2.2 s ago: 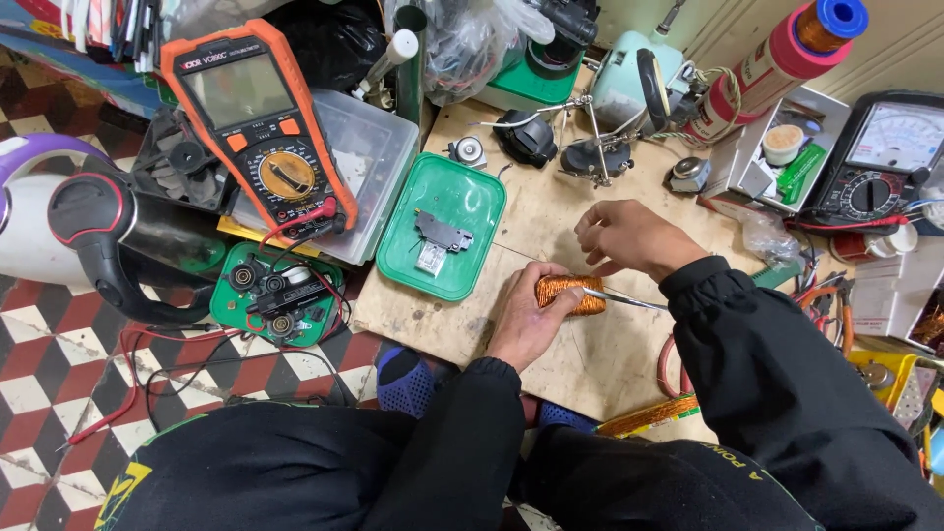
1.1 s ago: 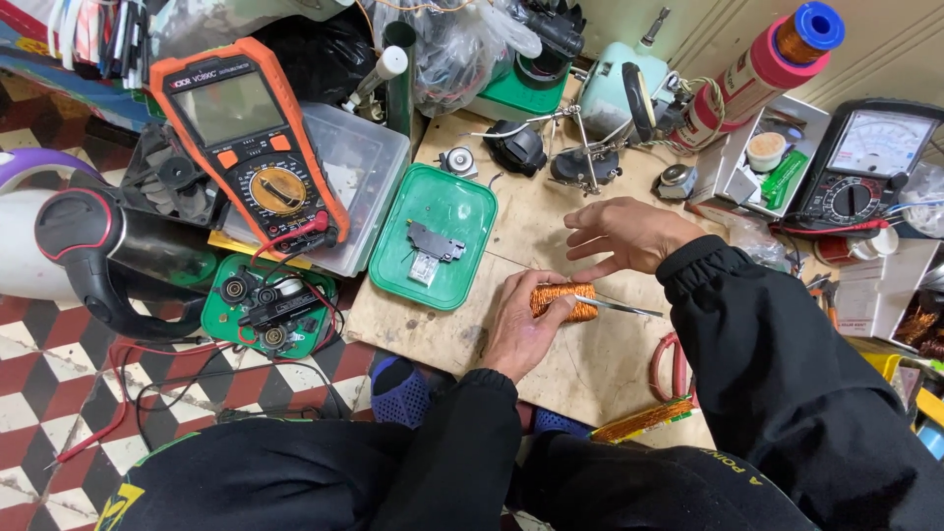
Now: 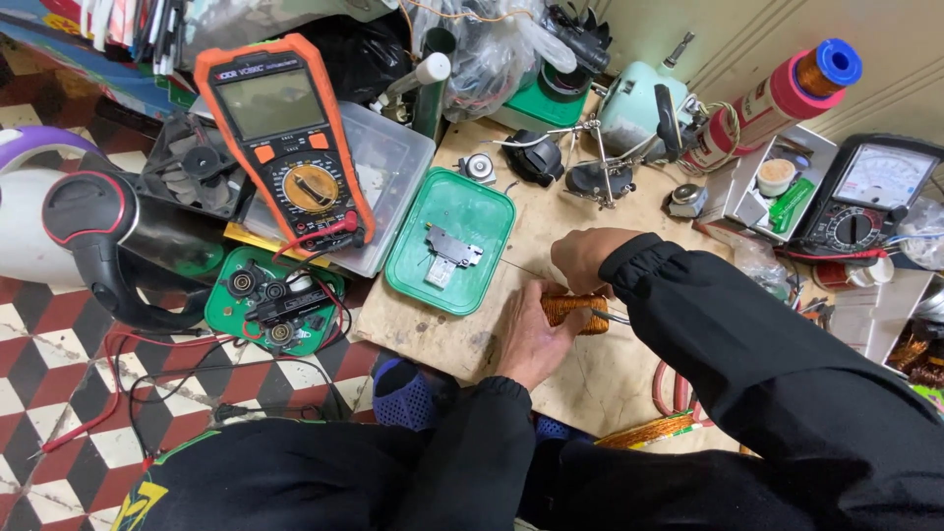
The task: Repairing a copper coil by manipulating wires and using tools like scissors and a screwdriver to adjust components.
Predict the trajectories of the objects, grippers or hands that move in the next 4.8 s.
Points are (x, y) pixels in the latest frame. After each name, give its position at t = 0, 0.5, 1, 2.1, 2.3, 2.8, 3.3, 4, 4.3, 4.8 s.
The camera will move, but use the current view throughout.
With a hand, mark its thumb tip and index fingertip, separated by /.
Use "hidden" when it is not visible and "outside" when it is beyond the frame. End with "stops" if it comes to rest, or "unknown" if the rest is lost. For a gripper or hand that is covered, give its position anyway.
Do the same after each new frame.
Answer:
left hand: (581, 315)/(560, 297) (589, 318)/(568, 299) (588, 324)/(571, 306) (585, 326)/(572, 304) (586, 324)/(569, 305) (583, 326)/(569, 305) (585, 322)/(570, 305) (585, 324)/(573, 300) (584, 322)/(578, 300) (590, 328)/(584, 307)
right hand: (581, 281)/(595, 288) (601, 256)/(596, 260) (605, 370)/(592, 370) (594, 301)/(593, 294) (595, 302)/(585, 299) (591, 297)/(577, 292) (590, 294)/(584, 295) (582, 292)/(583, 300) (584, 292)/(576, 297) (633, 283)/(622, 278)

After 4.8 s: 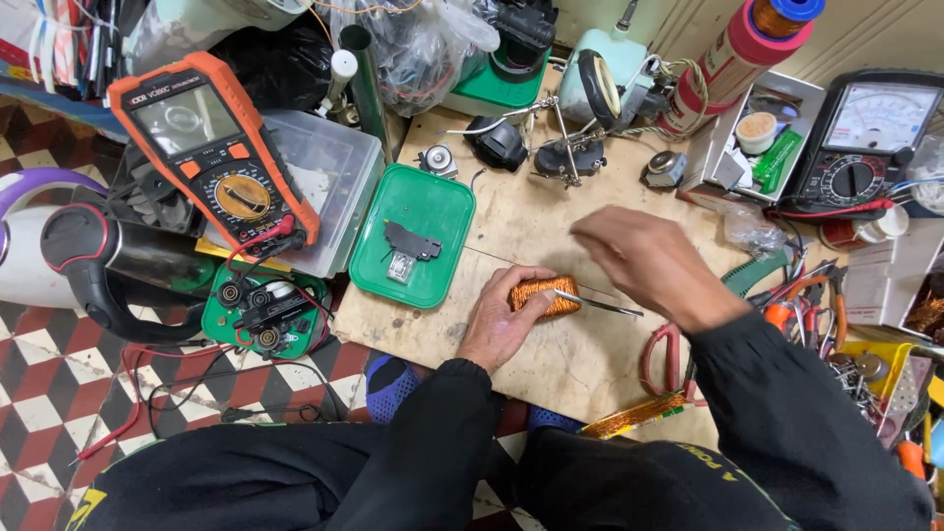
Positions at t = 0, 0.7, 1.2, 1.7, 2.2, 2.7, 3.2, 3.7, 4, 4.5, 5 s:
right hand: (586, 245)/(575, 241) (586, 297)/(587, 306) (567, 290)/(569, 288) (574, 284)/(573, 288) (566, 283)/(569, 289) (566, 283)/(569, 288) (585, 296)/(585, 299) (558, 342)/(543, 336) (575, 348)/(558, 339) (572, 353)/(558, 338) (588, 339)/(578, 349)

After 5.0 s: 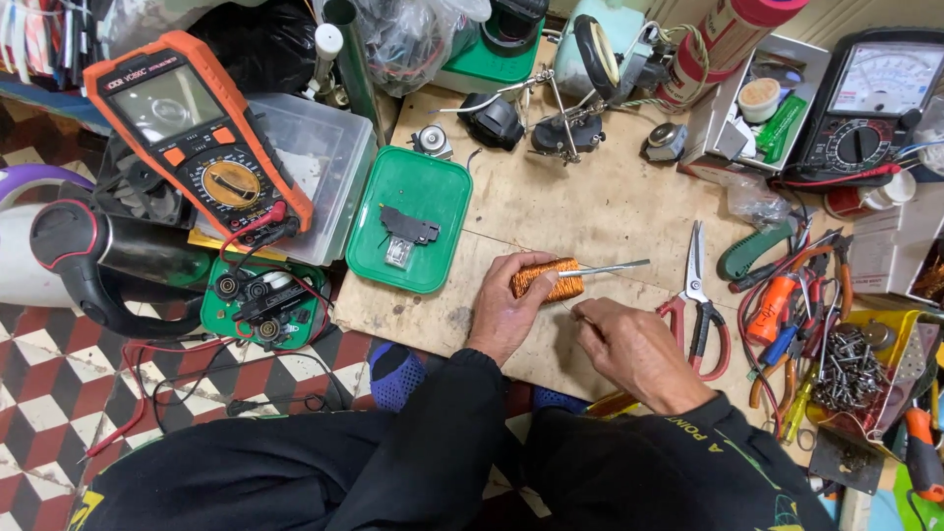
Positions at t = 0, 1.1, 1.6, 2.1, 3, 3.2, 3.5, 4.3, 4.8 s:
right hand: (588, 322)/(578, 332) (577, 286)/(574, 289) (574, 282)/(569, 289) (560, 251)/(560, 253) stops

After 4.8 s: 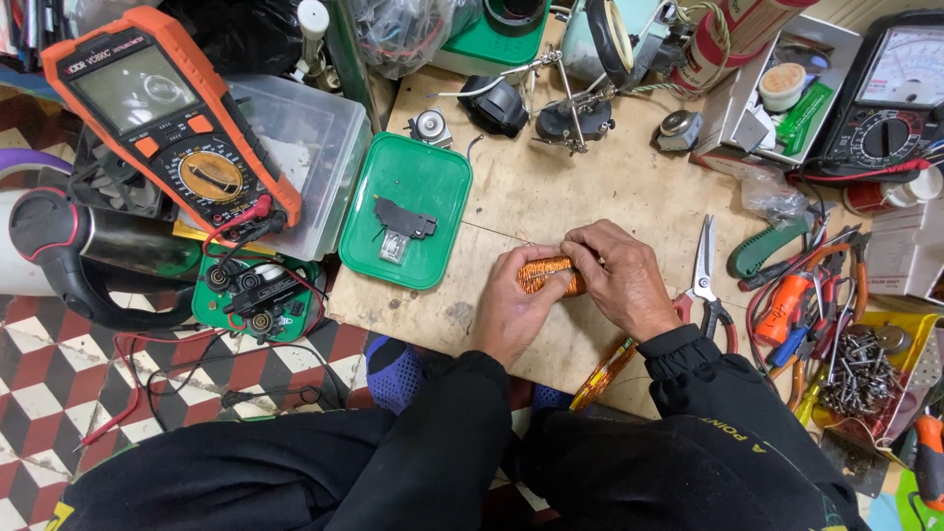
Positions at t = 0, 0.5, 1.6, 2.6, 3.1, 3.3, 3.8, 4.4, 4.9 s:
left hand: (572, 277)/(556, 256) (572, 282)/(549, 254) (556, 289)/(551, 247) (570, 282)/(548, 256) (558, 273)/(548, 253) stops
right hand: (569, 246)/(565, 247) (569, 243)/(565, 247) (569, 244)/(568, 250) (567, 248)/(567, 253) (568, 247)/(569, 253) (575, 246)/(574, 252) (581, 296)/(573, 294) (579, 331)/(571, 332) (579, 332)/(571, 336)

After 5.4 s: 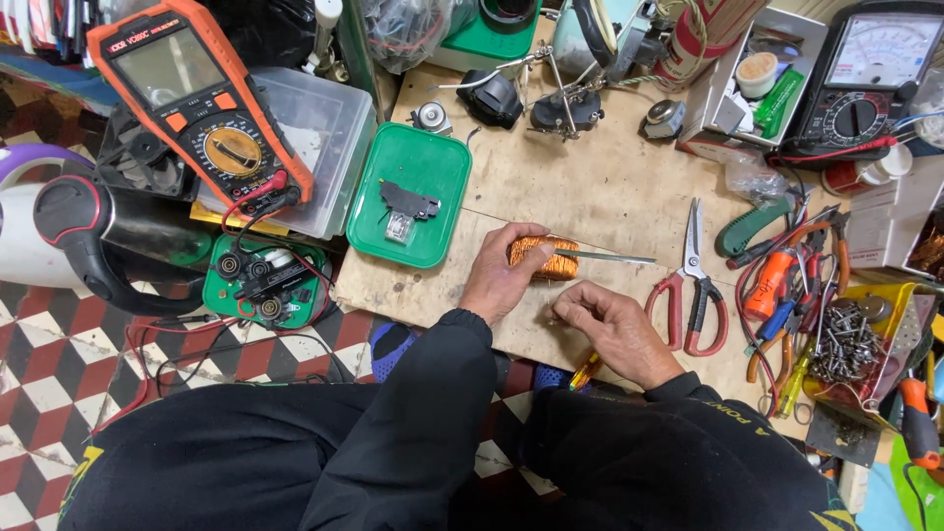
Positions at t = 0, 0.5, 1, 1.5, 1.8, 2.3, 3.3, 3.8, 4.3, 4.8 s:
left hand: (554, 252)/(546, 234) (553, 251)/(546, 233) (552, 250)/(546, 234) (551, 250)/(545, 234) (552, 250)/(545, 234) (552, 248)/(543, 233) (558, 264)/(542, 233) (554, 250)/(539, 234) (553, 252)/(537, 240) (565, 246)/(516, 239)
right hand: (561, 309)/(552, 312) (569, 270)/(561, 274) (560, 222)/(559, 226) (560, 219)/(560, 227) (560, 220)/(561, 229) (556, 223)/(559, 232) (560, 226)/(554, 230) (559, 226)/(556, 233) (558, 227)/(555, 236) (561, 233)/(557, 238)

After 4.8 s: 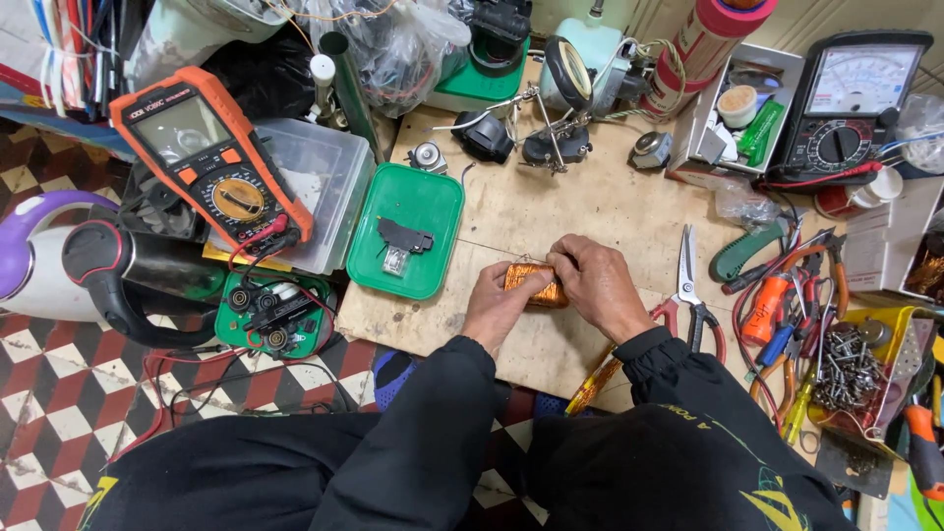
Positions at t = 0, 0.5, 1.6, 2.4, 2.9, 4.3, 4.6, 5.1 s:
toroidal copper wire coil: (535, 285) (535, 283) (541, 284) (558, 281) (553, 281) stops
yellow winding shuttle wrapped with copper wire: (594, 382) (594, 382) (594, 382) (594, 382) (613, 369) (589, 229) (570, 233) (550, 296)
left hand: (560, 271)/(516, 265) (555, 280)/(515, 267) (575, 273)/(532, 274) (573, 276)/(537, 280) (581, 274)/(527, 271) (576, 295)/(528, 271) (577, 288)/(530, 275) (575, 277)/(523, 273)
right hand: (555, 259)/(552, 264) (555, 256)/(553, 262) (570, 250)/(563, 241) (641, 423)/(636, 420) (612, 371)/(631, 368) (589, 224)/(596, 221) (560, 244)/(585, 197) (564, 207)/(560, 245)

